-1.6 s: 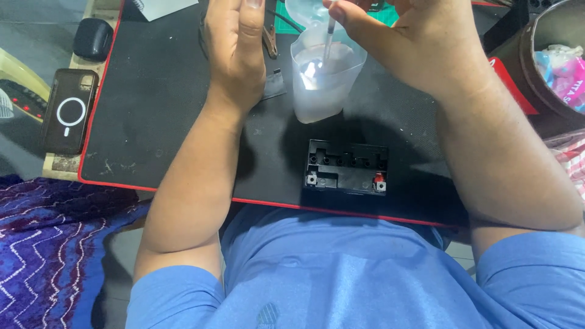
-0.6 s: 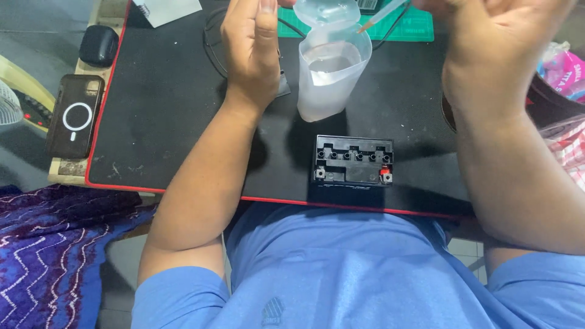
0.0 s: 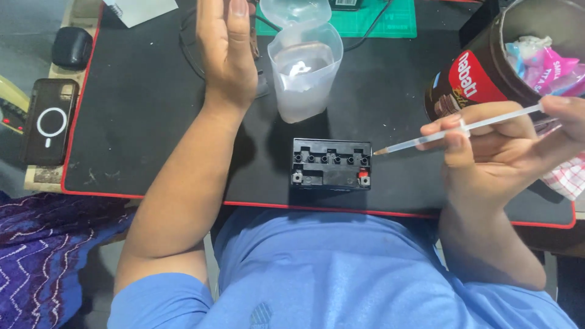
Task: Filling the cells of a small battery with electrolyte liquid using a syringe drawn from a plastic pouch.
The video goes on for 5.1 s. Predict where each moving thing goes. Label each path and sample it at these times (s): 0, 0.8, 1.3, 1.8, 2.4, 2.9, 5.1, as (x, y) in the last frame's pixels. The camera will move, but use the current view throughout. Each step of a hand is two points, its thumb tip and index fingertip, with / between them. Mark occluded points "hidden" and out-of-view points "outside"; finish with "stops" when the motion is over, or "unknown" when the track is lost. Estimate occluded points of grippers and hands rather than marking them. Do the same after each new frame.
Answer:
thin clear plastic syringe: (437, 136) (415, 148) (412, 147) (410, 148) (409, 149) (408, 151) (293, 10)
left hand: (236, 4)/(251, 2) (238, 7)/(252, 7) (237, 6)/(251, 8) (235, 5)/(250, 1) (237, 3)/(251, 12) (241, 5)/(252, 13) (285, 31)/(284, 10)
right hand: (455, 118)/(540, 108) (427, 142)/(498, 134) (424, 140)/(491, 133) (423, 145)/(478, 136) (420, 148)/(452, 145) (426, 147)/(460, 141) outside

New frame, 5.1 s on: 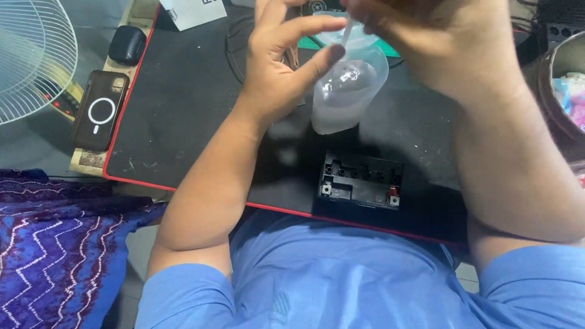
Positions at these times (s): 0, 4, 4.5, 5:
thin clear plastic syringe: (348, 29) hidden hidden (403, 18)
left hand: (338, 48)/(338, 28) (283, 12)/(310, 10) (272, 13)/(302, 8) (275, 13)/(305, 9)

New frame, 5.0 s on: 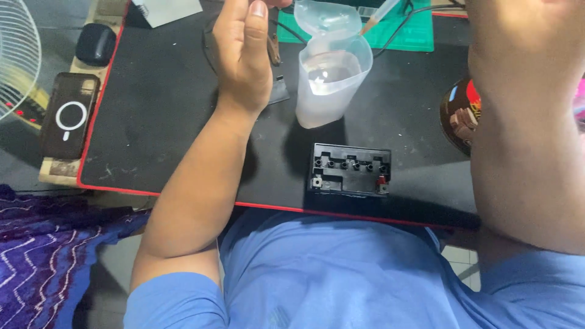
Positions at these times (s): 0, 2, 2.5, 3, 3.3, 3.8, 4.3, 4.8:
thin clear plastic syringe: (386, 8) (420, 158) (415, 159) (414, 160) (414, 160) (406, 157) (406, 153) (411, 150)
right hand: outside/(525, 17) (427, 159)/(469, 141) (424, 158)/(455, 150) (424, 154)/(441, 152) (423, 155)/(446, 149) (415, 147)/(434, 139) (415, 143)/(432, 131) (419, 141)/(440, 129)

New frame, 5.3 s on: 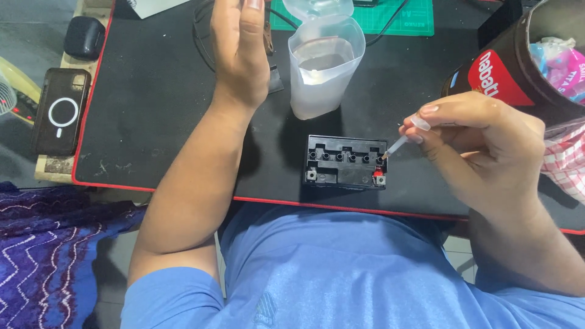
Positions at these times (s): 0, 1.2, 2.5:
thin clear plastic syringe: (403, 141) (455, 126) outside
left hand: outside/(268, 3) outside/(261, 16) (289, 2)/outside
right hand: (410, 130)/(429, 116) (503, 96)/(532, 67) outside

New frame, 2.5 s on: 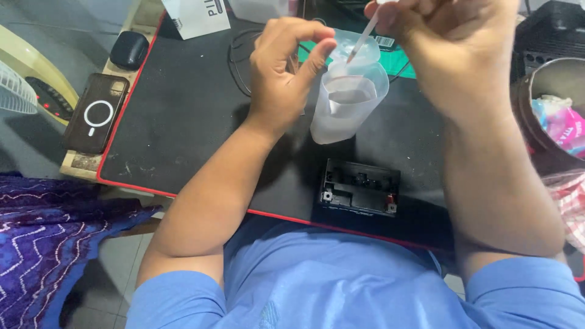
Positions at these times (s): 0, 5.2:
left hand: (333, 45)/(332, 40) (302, 48)/(316, 33)

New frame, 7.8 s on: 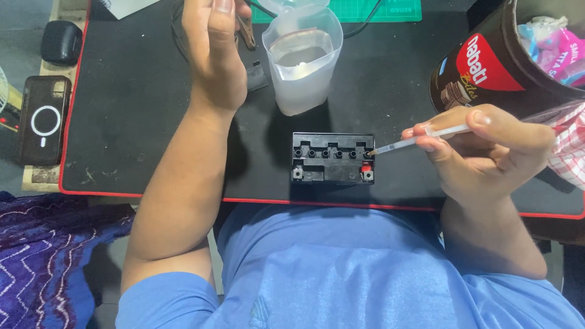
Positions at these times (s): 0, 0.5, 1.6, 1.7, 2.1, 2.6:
thin clear plastic syringe: (411, 142) (409, 142) (407, 138) (407, 137) (469, 99) outside
left hand: (224, 6)/(245, 7) (227, 5)/(243, 7) (216, 2)/(234, 8) (213, 2)/(234, 11) (222, 5)/(235, 13) (218, 2)/outside
right hand: (421, 135)/(480, 118) (424, 138)/(452, 129) (421, 129)/(449, 122) (423, 126)/(450, 122) (507, 88)/(540, 58) outside

